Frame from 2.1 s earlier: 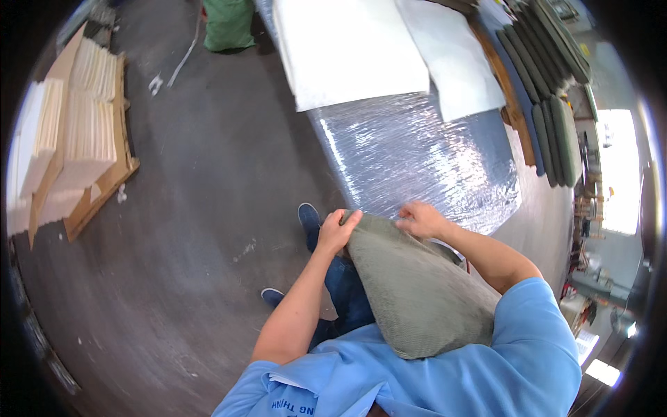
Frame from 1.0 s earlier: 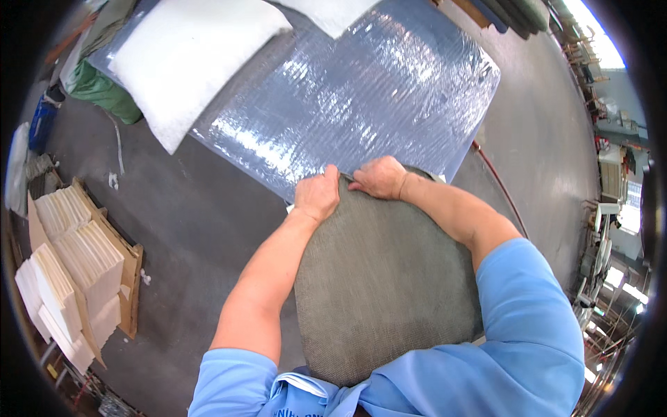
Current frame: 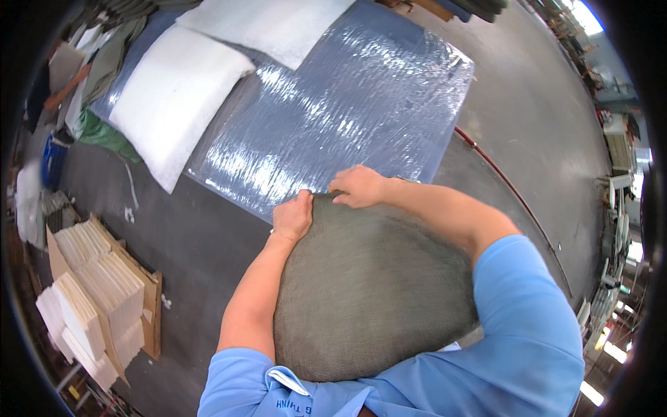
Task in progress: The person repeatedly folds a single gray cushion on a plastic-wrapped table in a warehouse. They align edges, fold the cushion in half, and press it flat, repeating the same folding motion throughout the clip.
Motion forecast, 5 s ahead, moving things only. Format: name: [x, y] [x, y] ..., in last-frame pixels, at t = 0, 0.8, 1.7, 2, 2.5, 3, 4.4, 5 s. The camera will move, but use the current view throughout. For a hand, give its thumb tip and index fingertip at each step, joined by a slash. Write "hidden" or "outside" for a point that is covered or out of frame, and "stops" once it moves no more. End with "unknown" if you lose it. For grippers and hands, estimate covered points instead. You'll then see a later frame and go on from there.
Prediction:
gray-green fabric cushion: [370, 287] [366, 253] [365, 246] [372, 274] [370, 267] [374, 253] [334, 222] [342, 212]
left hand: [312, 197]/[304, 198] [249, 254]/[271, 254] [214, 297]/[242, 270] [262, 322]/[266, 296] [289, 264]/[295, 270] [281, 245]/[292, 245] [269, 234]/[281, 231] [276, 239]/[287, 232]
right hand: [332, 200]/[336, 193] [438, 159]/[416, 175] [491, 172]/[463, 183] [475, 212]/[454, 211] [425, 206]/[430, 196] [421, 189]/[422, 200] [247, 233]/[244, 223] [255, 232]/[259, 222]

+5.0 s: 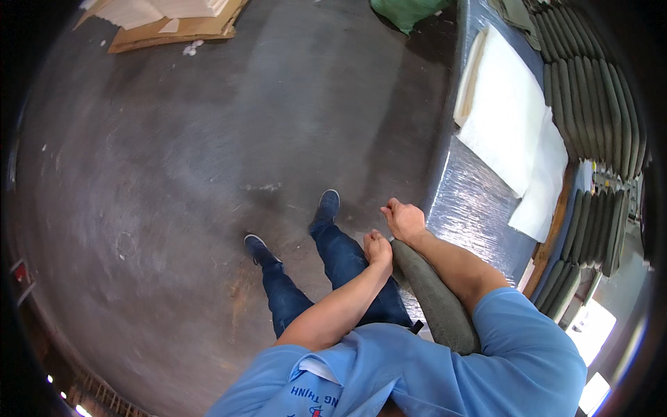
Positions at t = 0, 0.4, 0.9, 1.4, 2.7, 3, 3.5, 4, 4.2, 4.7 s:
gray-green fabric cushion: [436, 299] [414, 311] [401, 315] [415, 316] [480, 339] [559, 370] [525, 317] [486, 310] [471, 312] [472, 312]
left hand: [373, 225]/[376, 231] [363, 221]/[373, 232] [367, 213]/[368, 224] [414, 248]/[397, 242] [465, 296]/[465, 263] [467, 286]/[469, 220] [443, 241]/[432, 207] [425, 253]/[425, 229] [413, 259]/[414, 239] [410, 253]/[416, 238]
right hand: [384, 207]/[391, 207] [377, 219]/[382, 211] [373, 219]/[378, 205] [391, 199]/[394, 186] [486, 391]/[482, 377] outside/[581, 401] [544, 385]/[584, 344] [509, 372]/[535, 337] [489, 368]/[511, 335] [479, 375]/[502, 344]

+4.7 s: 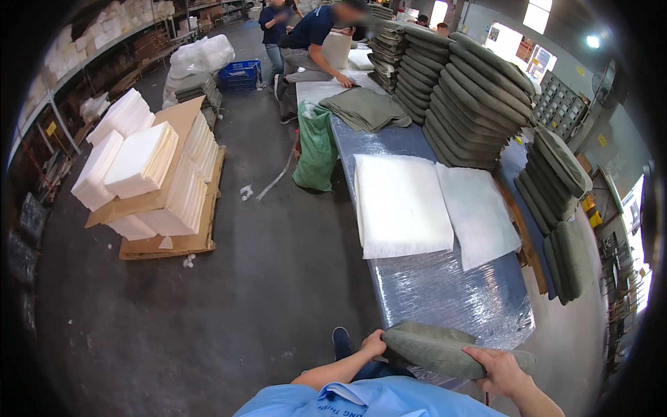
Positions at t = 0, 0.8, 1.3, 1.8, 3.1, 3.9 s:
gray-green fabric cushion: [446, 350] [442, 345] [438, 346] [425, 359] [418, 376] [405, 386]
left hand: [384, 344]/[387, 333] [382, 338]/[387, 327] [383, 334]/[386, 328] [375, 351]/[380, 343] [362, 351]/[364, 345] [353, 348]/[363, 351]
right hand: [476, 384]/[467, 352] [465, 383]/[460, 344] [408, 317]/[403, 308] [370, 337]/[376, 333] [354, 351]/[362, 346] [357, 343]/[357, 335]

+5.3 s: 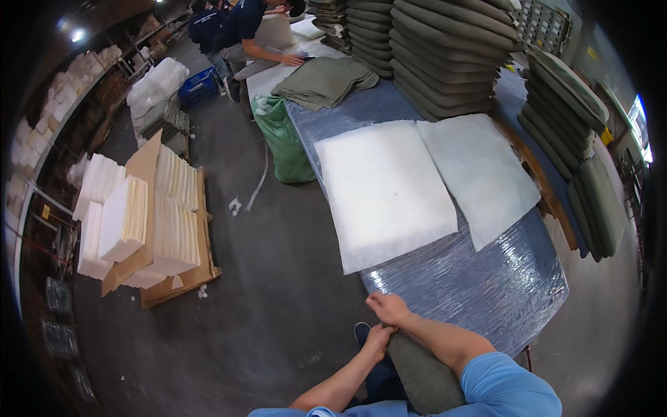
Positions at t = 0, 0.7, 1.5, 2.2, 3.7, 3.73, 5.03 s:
gray-green fabric cushion: [432, 373] [420, 392] [415, 399] [427, 397] [477, 388] [475, 386] [479, 358]
left hand: [397, 325]/[398, 322] [382, 332]/[382, 334] [390, 320]/[381, 321] [389, 349]/[369, 354] [354, 366]/[387, 361] [352, 363]/[386, 360] [357, 341]/[373, 338]
right hand: [367, 301]/[370, 298] [417, 331]/[423, 323] [411, 334]/[418, 330] [478, 368]/[480, 371] [547, 381]/[523, 368] [545, 379]/[522, 367] [564, 353]/[551, 347]

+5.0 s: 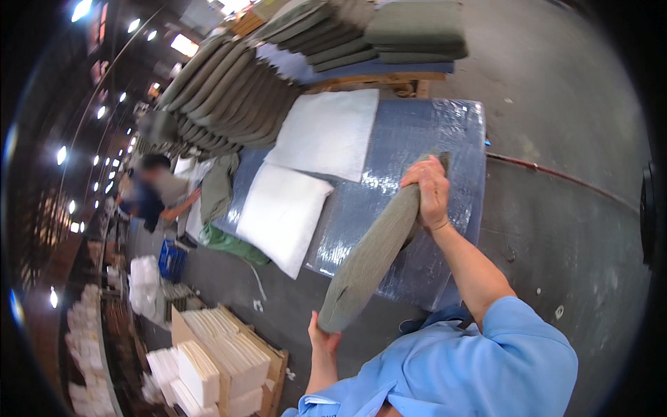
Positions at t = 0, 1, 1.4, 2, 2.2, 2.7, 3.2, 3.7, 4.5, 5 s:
gray-green fabric cushion: [377, 250] [333, 270] [332, 279] [373, 235] [385, 229] [348, 235] [345, 226] [344, 231] [342, 227] [343, 238]
left hand: [313, 308]/[328, 299] [271, 343]/[265, 323] [281, 352]/[278, 335] [379, 320]/[359, 304] [375, 278]/[371, 261] [299, 163]/[314, 164] [288, 156]/[295, 157] [280, 141]/[291, 150] [281, 150]/[314, 158] [290, 161]/[309, 174]
right hand: [424, 173]/[408, 184] [389, 217]/[384, 204] [376, 212]/[372, 214] [367, 138]/[363, 147] [366, 139]/[364, 140] [323, 163]/[329, 163] [309, 147]/[307, 155] [306, 152]/[309, 171] [321, 136]/[326, 149] [293, 142]/[306, 150]

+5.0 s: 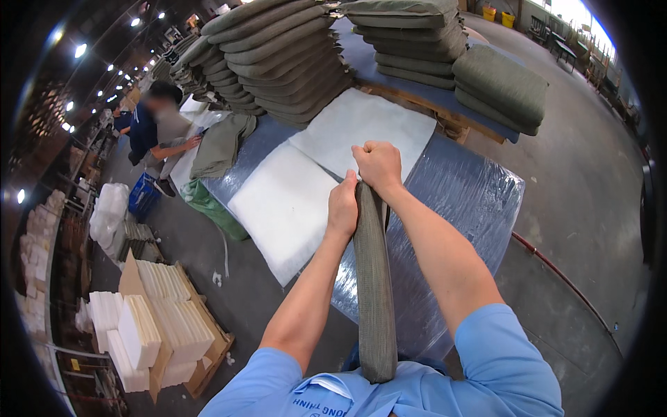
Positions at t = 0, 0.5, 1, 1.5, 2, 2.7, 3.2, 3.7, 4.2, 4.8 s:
gray-green fabric cushion: [374, 279] [377, 272] [384, 271] [380, 275] [371, 279] [374, 277] [367, 272] [349, 306] [407, 247] [383, 288]
left hand: [349, 170]/[362, 193] [357, 197]/[364, 179] [344, 160]/[351, 159] [329, 140]/[335, 147] [323, 150]/[337, 162] [359, 180]/[364, 193] [341, 179]/[351, 187] [252, 272]/[270, 262] [331, 245]/[304, 232] [338, 210]/[340, 193]
right hand: [356, 146]/[366, 162] [374, 156]/[377, 171] [381, 158]/[366, 171] [372, 161]/[355, 190] [362, 171]/[351, 191] [347, 160]/[353, 170] [420, 258]/[418, 257] [436, 290]/[417, 292] [488, 272]/[487, 237] [411, 377]/[429, 337]

